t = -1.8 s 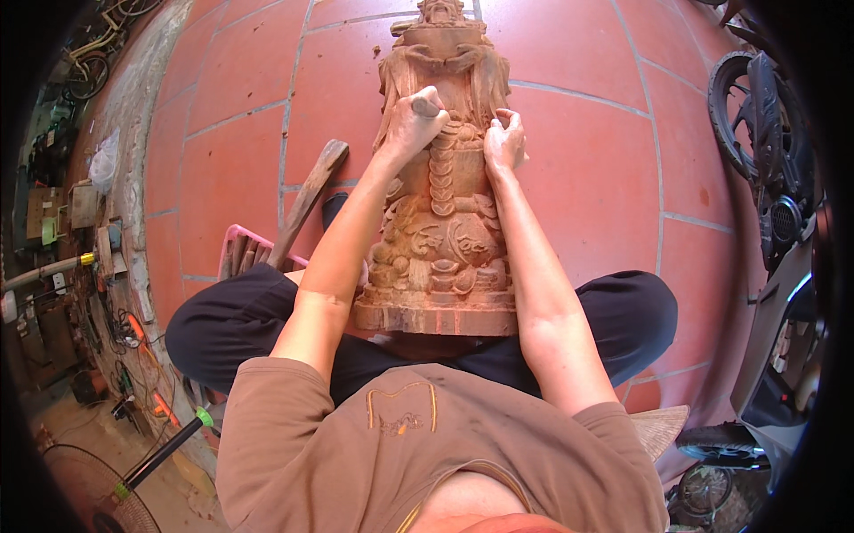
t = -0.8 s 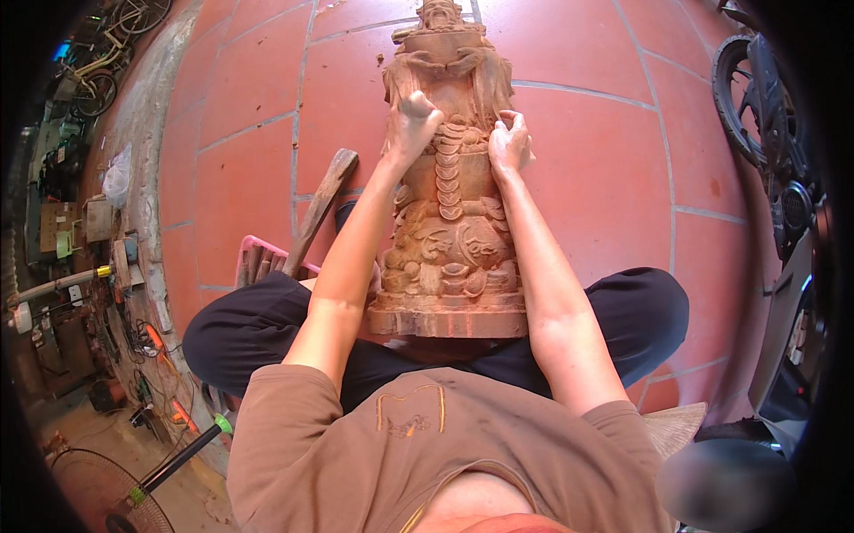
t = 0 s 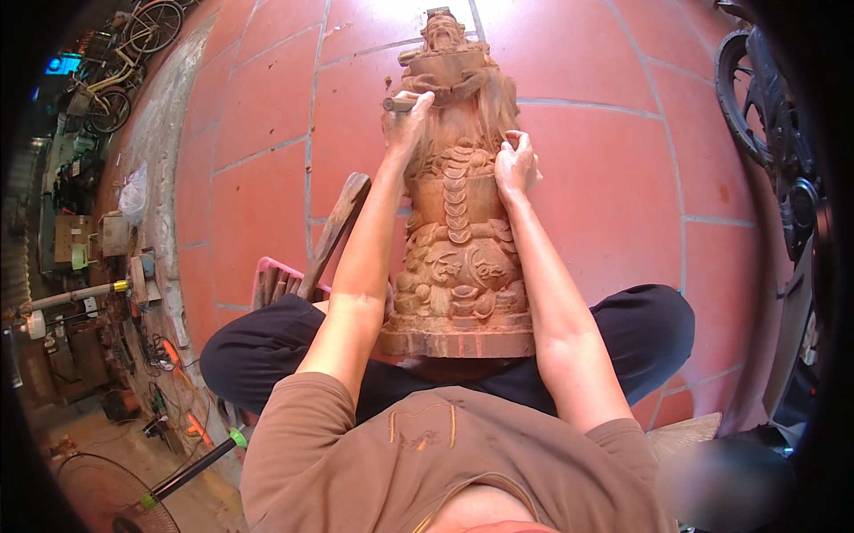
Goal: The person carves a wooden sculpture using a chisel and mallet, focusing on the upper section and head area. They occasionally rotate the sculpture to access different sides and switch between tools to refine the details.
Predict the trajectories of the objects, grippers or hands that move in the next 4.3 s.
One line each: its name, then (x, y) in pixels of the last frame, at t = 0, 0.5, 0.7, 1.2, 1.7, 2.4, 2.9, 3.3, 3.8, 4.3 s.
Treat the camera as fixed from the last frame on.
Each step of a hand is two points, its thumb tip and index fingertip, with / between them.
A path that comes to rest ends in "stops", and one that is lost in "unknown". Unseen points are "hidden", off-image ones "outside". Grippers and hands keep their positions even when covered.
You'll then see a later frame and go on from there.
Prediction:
metal carving chisel: (404, 105) (401, 109) (406, 123) (400, 109) (397, 119) (411, 120) (394, 109) (396, 121) (404, 121) (403, 118)
left hand: (430, 96)/(424, 102) (422, 96)/(420, 102) (426, 108)/(421, 114) (423, 98)/(419, 105) (419, 108)/(416, 113) (428, 103)/(425, 110) (415, 87)/(415, 97) (405, 98)/(407, 106) (417, 99)/(416, 107) (421, 95)/(420, 100)

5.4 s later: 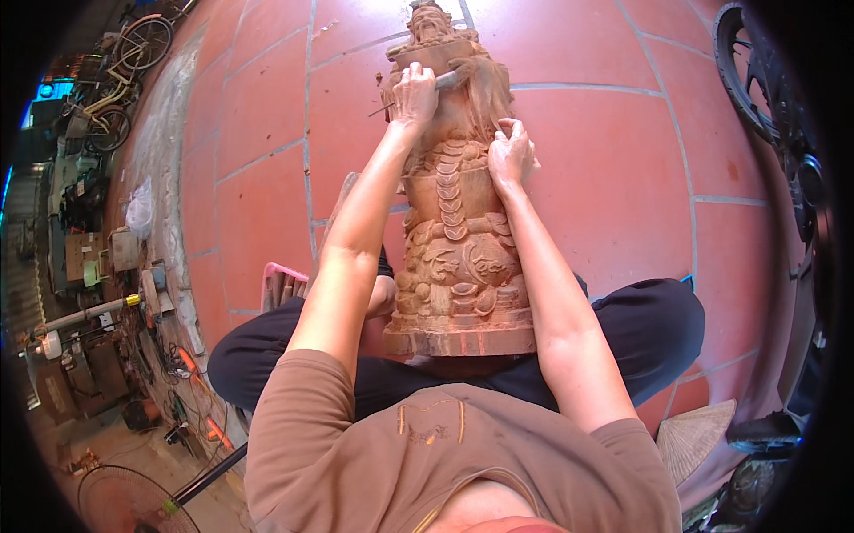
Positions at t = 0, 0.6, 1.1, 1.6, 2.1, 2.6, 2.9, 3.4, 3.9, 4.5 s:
metal carving chisel: (416, 91) (340, 97) (333, 102) (400, 88) (325, 111) (373, 60) (404, 54) (429, 60) (425, 40) (412, 40)
left hand: (435, 84)/(429, 74) (359, 82)/(352, 84) (348, 91)/(341, 90) (425, 85)/(424, 73) (342, 93)/(333, 94) (389, 35)/(386, 55) (424, 39)/(424, 46) (456, 53)/(442, 57) (453, 46)/(435, 56) (433, 44)/(423, 49)

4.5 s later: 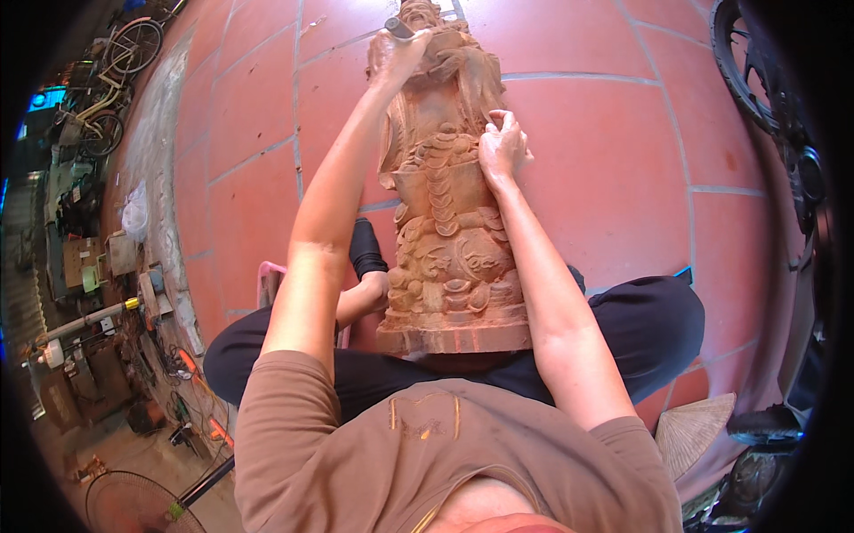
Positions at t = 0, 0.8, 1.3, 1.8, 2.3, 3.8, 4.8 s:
metal carving chisel: (404, 35) (403, 64) (396, 55) (375, 53) (384, 51) (427, 83) (424, 100)
left hand: (426, 38)/(416, 43) (414, 46)/(413, 56) (414, 41)/(415, 50) (391, 42)/(391, 53) (398, 41)/(399, 51) (453, 74)/(445, 81) (448, 87)/(443, 93)

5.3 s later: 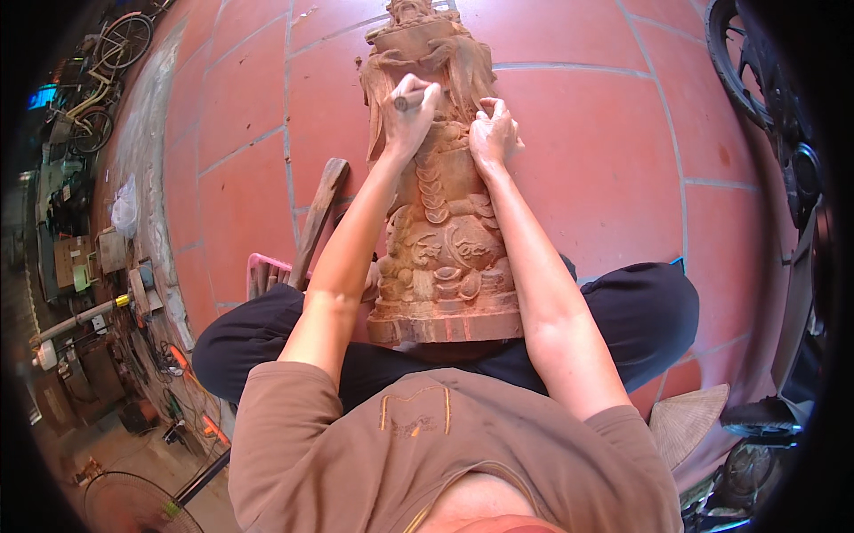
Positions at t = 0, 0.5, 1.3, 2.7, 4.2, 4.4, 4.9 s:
carved wooden sculpture: (439, 175) (444, 168) (449, 193) (442, 192) (454, 174) stops
metal carving chisel: (410, 100) (334, 121) (365, 164) hidden (327, 188) stops
left hand: (435, 85)/(428, 92) (343, 113)/(346, 117) (359, 190)/(366, 169) (359, 161)/(366, 165) (391, 166)/(417, 171) (391, 164)/(422, 171) (395, 162)/(404, 169)
right hand: (480, 116)/(484, 105) (492, 98)/(492, 87) (559, 180)/(557, 169) (554, 237)/(537, 232) (570, 244)/(569, 239) (576, 240)/(573, 235) (568, 240)/(567, 233)

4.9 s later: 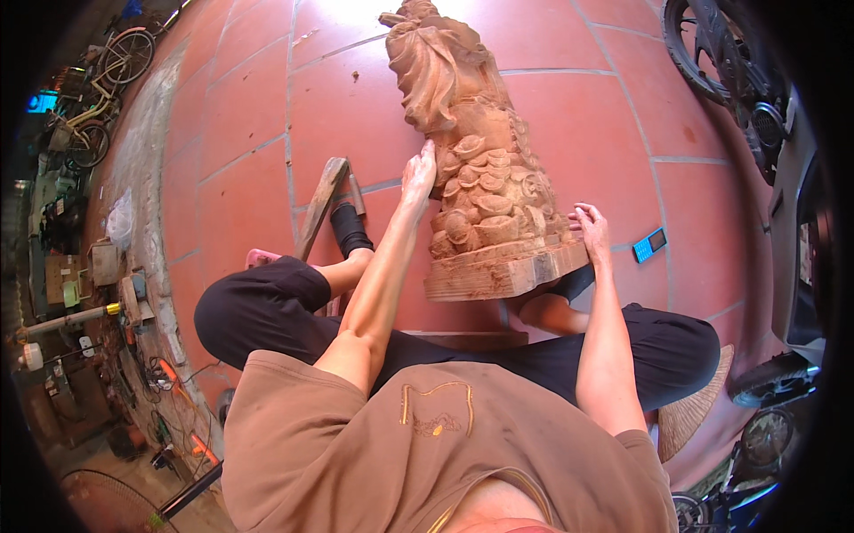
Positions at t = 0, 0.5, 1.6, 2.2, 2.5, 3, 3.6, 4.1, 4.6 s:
carved wooden sculpture: (478, 149) (476, 152) (470, 160) (462, 153) (452, 153) (447, 155) (451, 158) (458, 164) (477, 151)
left hand: (427, 143)/(430, 155) (450, 142)/(432, 168) (469, 161)/(433, 158) (478, 176)/(444, 147) (480, 172)/(448, 142) (483, 171)/(450, 143) (449, 174)/(429, 146) (442, 180)/(427, 155) (454, 182)/(437, 154)
right hand: (578, 210)/(575, 206) (569, 212)/(568, 208) (558, 203)/(547, 193) (564, 203)/(547, 196) unknown

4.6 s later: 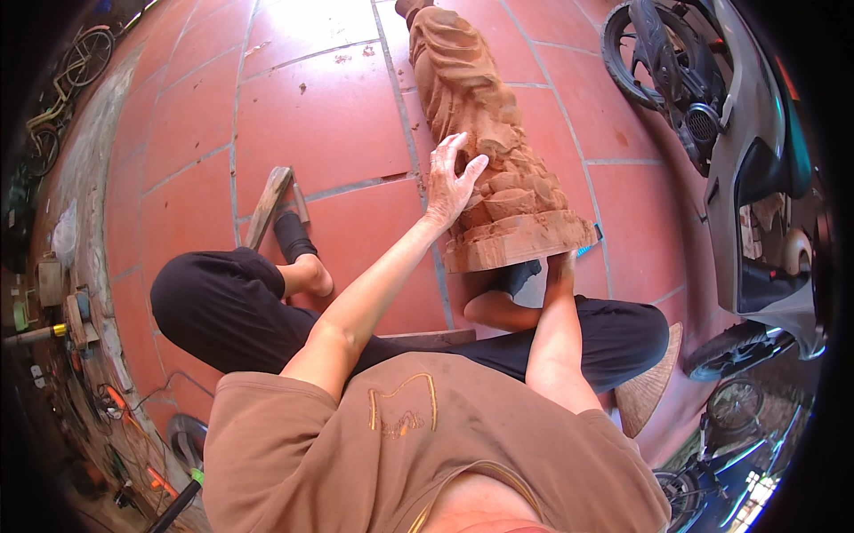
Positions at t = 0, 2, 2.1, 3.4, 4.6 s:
carved wooden sculpture: (486, 140) (475, 153) (473, 152) (450, 141) (450, 128)
left hand: (483, 160)/(462, 136) (486, 266)/(470, 232) (481, 265)/(464, 231) (384, 206)/(390, 220) (427, 239)/(407, 228)
right hand: (574, 218)/(557, 209) (544, 222)/(526, 215) (543, 223)/(525, 216) (486, 236)/(470, 228) (446, 15)/(475, 17)

